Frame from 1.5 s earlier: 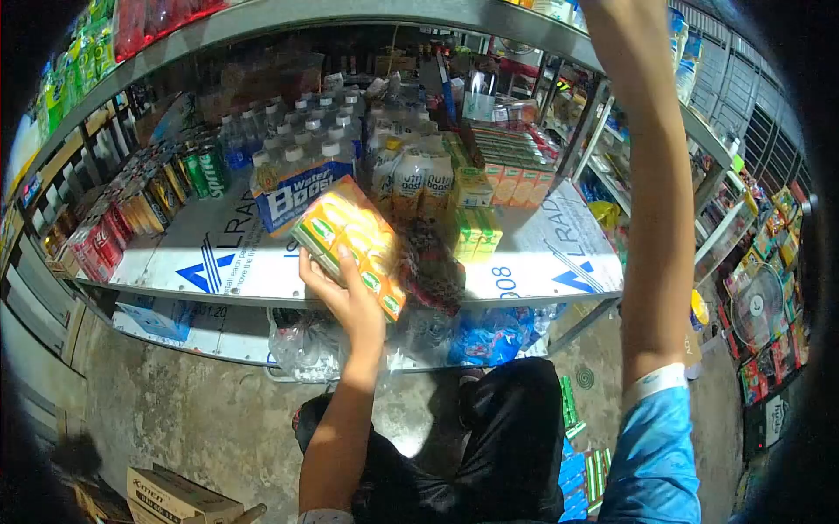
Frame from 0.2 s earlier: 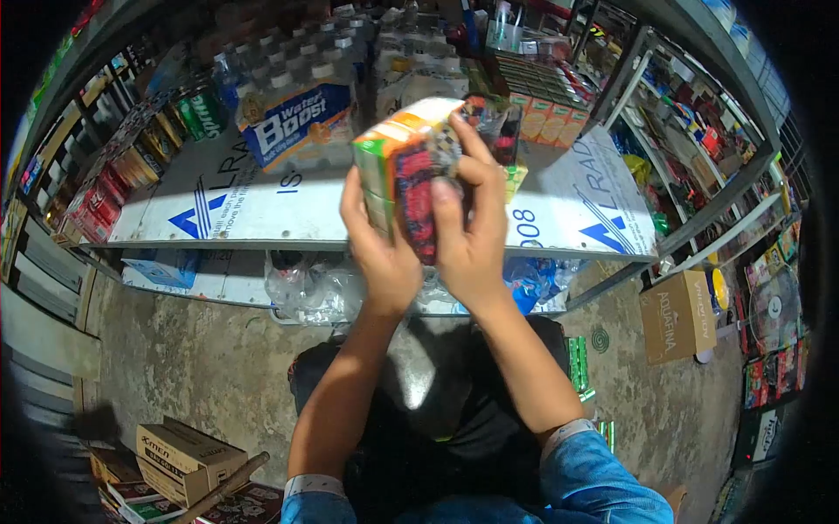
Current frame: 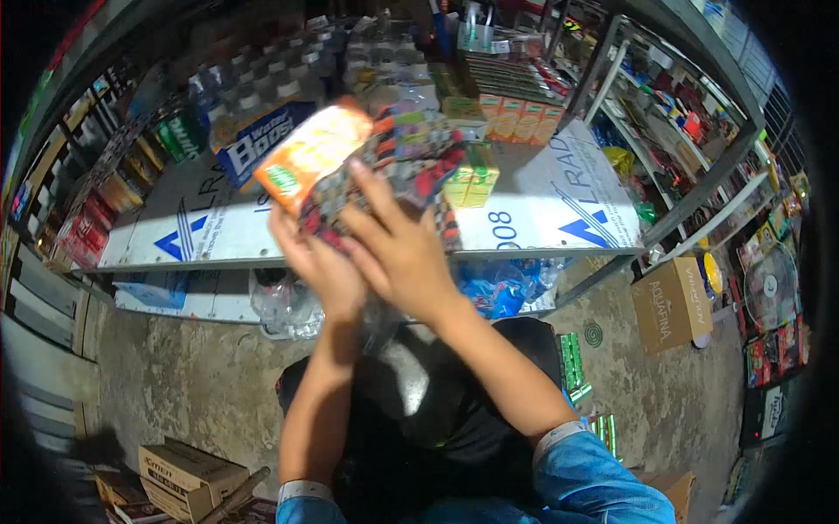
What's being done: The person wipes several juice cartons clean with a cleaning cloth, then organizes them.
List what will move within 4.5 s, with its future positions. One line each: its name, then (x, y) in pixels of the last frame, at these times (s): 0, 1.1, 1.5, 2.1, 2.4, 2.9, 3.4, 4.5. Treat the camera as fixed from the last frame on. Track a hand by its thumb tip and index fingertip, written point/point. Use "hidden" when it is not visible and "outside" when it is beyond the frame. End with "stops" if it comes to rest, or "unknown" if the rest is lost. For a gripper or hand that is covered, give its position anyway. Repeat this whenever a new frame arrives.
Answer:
orange juice carton four-pack: (315, 157) (318, 215) (337, 241) (292, 228) (332, 227) (395, 261) (394, 254) (246, 219)
multicolored patterned cleaning cloth: (391, 173) (377, 210) (386, 211) (361, 241) (393, 226) (451, 189) (416, 192) (386, 184)
left hand: (296, 211)/(284, 191) (271, 212)/(296, 196) (275, 222)/(335, 192) (241, 221)/(277, 183) (283, 209)/(319, 194) (380, 248)/(385, 222) (407, 267)/(390, 229) (220, 227)/(220, 213)
right hand: (351, 245)/(347, 212) (400, 229)/(376, 203) (385, 228)/(378, 192) (379, 249)/(367, 216) (401, 226)/(398, 184) (463, 182)/(454, 160) (452, 212)/(439, 171) (403, 195)/(400, 156)

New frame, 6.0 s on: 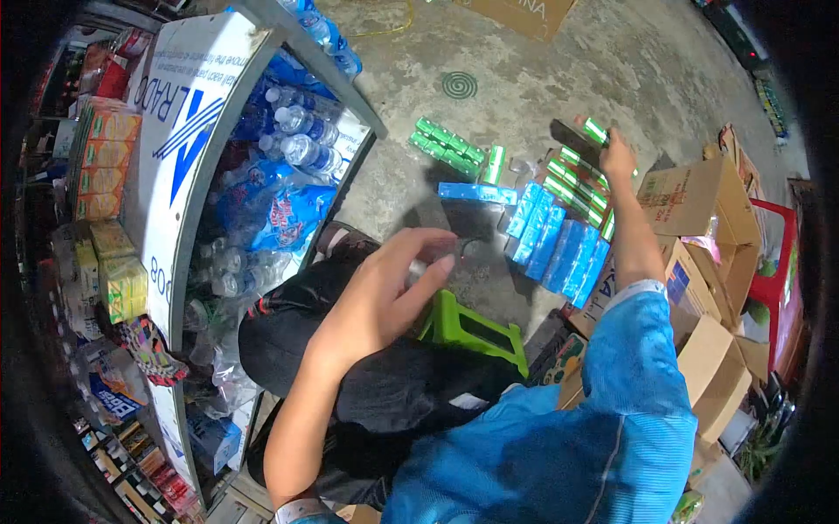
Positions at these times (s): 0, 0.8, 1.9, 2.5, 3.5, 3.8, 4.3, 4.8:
orange juice carton four-pack: (606, 141) (512, 242) hidden hidden hidden hidden hidden hidden
orange juice carton four-pack: (107, 164) (107, 164) (109, 169) (140, 413) (185, 405) (142, 401) (148, 409) (149, 405)
multicolored patterned cleaning cloth: (151, 351) (151, 351) (151, 351) hidden (122, 403) (183, 381) (148, 372) (145, 379)
left hand: (445, 265)/(445, 241) (185, 352)/(178, 316) (152, 401)/(148, 385) (138, 443)/(131, 425) (149, 424)/(137, 410) (142, 443)/(132, 412) stops
right hand: (603, 148)/(608, 131) (383, 125)/(368, 109) (101, 193)/(82, 179) (113, 423)/(106, 401) (131, 426)/(110, 423) (201, 410)/(184, 409) (174, 416)/(160, 404) (168, 425)/(155, 403)

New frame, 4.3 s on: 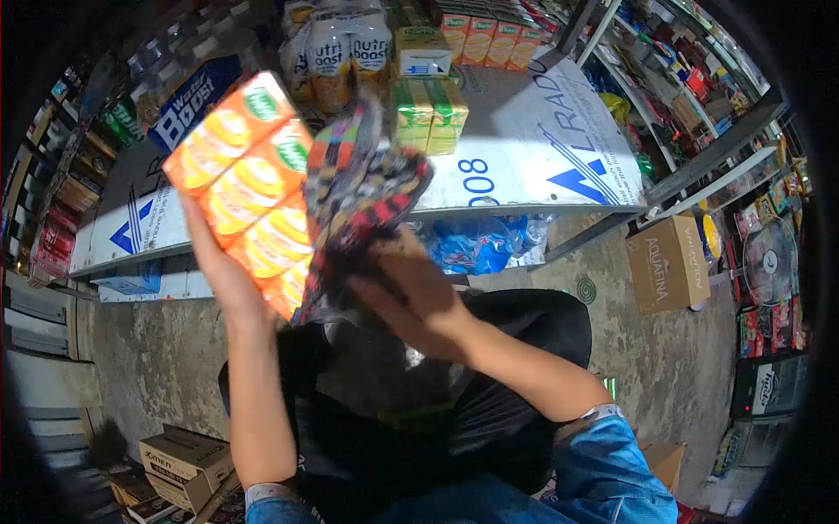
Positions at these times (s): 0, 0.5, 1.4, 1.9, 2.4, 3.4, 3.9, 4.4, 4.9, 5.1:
orange juice carton four-pack: (252, 194) (235, 212) (183, 303) (226, 255) (294, 336) (208, 272) (296, 289) (297, 276) (271, 285) (272, 286)
multicolored patterned cleaning cloth: (357, 190) (348, 191) (233, 323) (249, 314) (388, 145) (381, 200) (467, 103) (464, 149) (306, 212) (348, 155)
left hand: (190, 197)/(229, 161) (192, 196)/(237, 161) (230, 327)/(232, 252) (250, 247)/(287, 205) (244, 242)/(320, 206) (172, 220)/(234, 176) (271, 233)/(302, 211) (249, 219)/(303, 188) (247, 220)/(276, 175) (273, 237)/(310, 191)
right hand: (361, 276)/(358, 240) (354, 276)/(354, 230) (290, 430)/(256, 367) (299, 384)/(268, 311) (351, 286)/(381, 203) (350, 246)/(356, 213) (457, 156)/(420, 129) (428, 233)/(419, 179) (306, 293)/(313, 205) (344, 218)/(338, 174)

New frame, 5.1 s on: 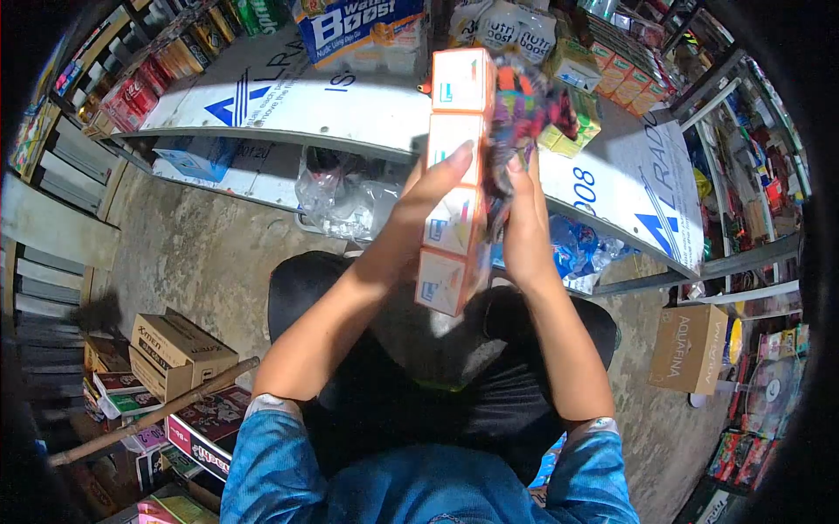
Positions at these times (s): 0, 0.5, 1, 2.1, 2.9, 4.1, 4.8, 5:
orange juice carton four-pack: (455, 181) (457, 113) (490, 139) (349, 134) (541, 212) (599, 415) (605, 411) (608, 408)
orange juice carton four-pack: (625, 81) (625, 81) (625, 81) (625, 81) (625, 81) (625, 81) (625, 81) (609, 74)
multicolored patterned cleaning cloth: (522, 118) (521, 65) (445, 47) (497, 178) (611, 168) stops
left hand: (459, 146)/(477, 131) (486, 194)/(426, 62) (488, 216)/(475, 100) (303, 122)/(360, 87) (475, 161)/(536, 153) (638, 394)/(646, 382) (622, 197)/(623, 163) (574, 141)/(572, 114)
right hand: (516, 161)/(500, 129) (539, 129)/(497, 100) (493, 27)/(477, 13) (477, 244)/(510, 210) (635, 250)/(636, 192) (589, 408)/(609, 414) (626, 93)/(638, 72) (611, 87)/(626, 54)

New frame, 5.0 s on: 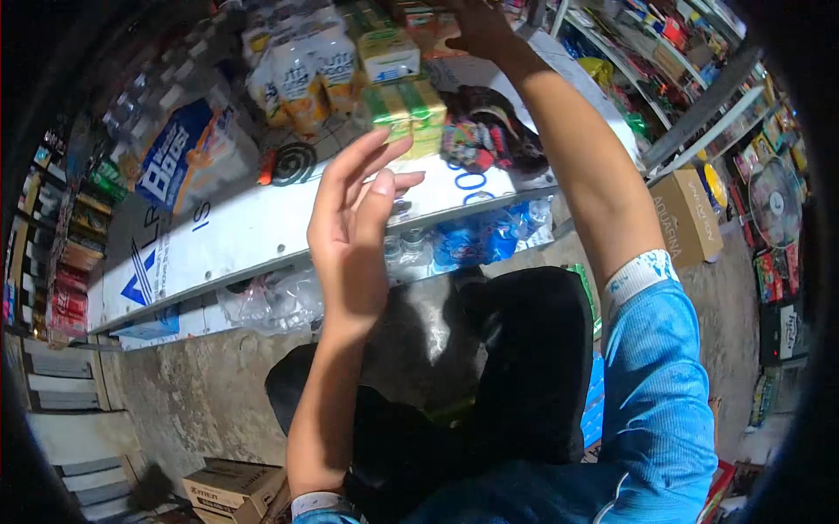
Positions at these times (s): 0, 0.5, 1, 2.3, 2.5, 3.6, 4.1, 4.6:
orange juice carton four-pack: (439, 31) (517, 84) (263, 213) (209, 200) (203, 192) (227, 165) (248, 151) (258, 145)
multicolored patterned cleaning cloth: (488, 131) (488, 131) (486, 130) (312, 148) (338, 124) (320, 175) (354, 196) (383, 184)
left hand: (387, 176)/(380, 135) (393, 167)/(366, 128) (237, 222)/(234, 195) (155, 225)/(204, 140) (168, 228)/(213, 145) (280, 152)/(202, 141) (299, 148)/(226, 127) (254, 153)/(215, 134)
right hand: (449, 44)/(445, 1) outside (503, 137)/(497, 107) (280, 209)/(288, 165) (304, 174)/(304, 154) (350, 231)/(372, 176) (463, 273)/(480, 275) (280, 153)/(292, 99)

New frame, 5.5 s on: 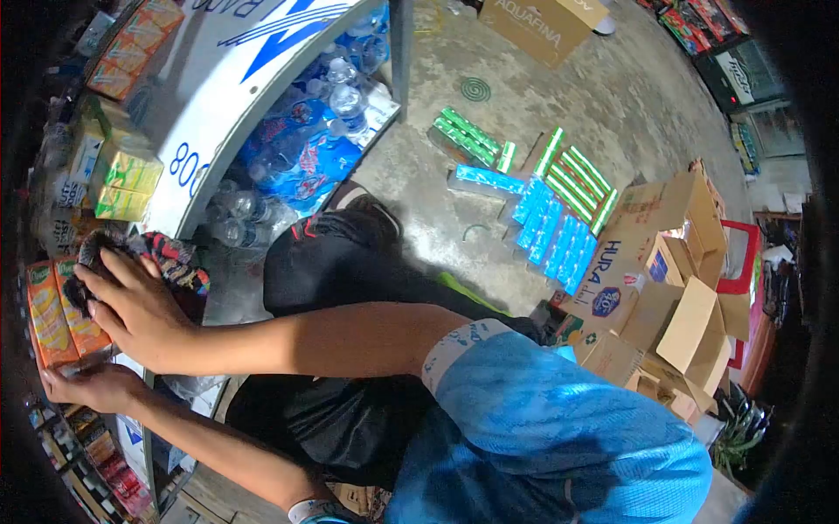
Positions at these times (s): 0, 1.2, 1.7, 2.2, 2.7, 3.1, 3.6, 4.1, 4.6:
orange juice carton four-pack: (66, 312) (36, 337) (39, 337) (40, 339) (44, 330) (50, 322) (49, 332) (62, 336) (77, 339)
multicolored patterned cleaning cloth: (155, 269) (92, 266) (100, 274) (88, 260) (78, 242) (115, 202) (102, 221) (119, 267) (78, 288)
left hand: (46, 371)/(46, 355) (50, 367)/(40, 335) (49, 354)/(41, 335) (53, 348)/(44, 336) (69, 316)/(43, 338) (68, 324)/(46, 329) (66, 334)/(42, 341) (62, 396)/(51, 353) (69, 381)/(70, 351)
right hand: (103, 307)/(91, 262) (85, 310)/(71, 272) (83, 297)/(69, 258) (85, 294)/(71, 264) (81, 280)/(81, 278) (117, 240)/(116, 236) (86, 220)/(91, 209) (91, 239)/(90, 237) (67, 292)/(67, 280)

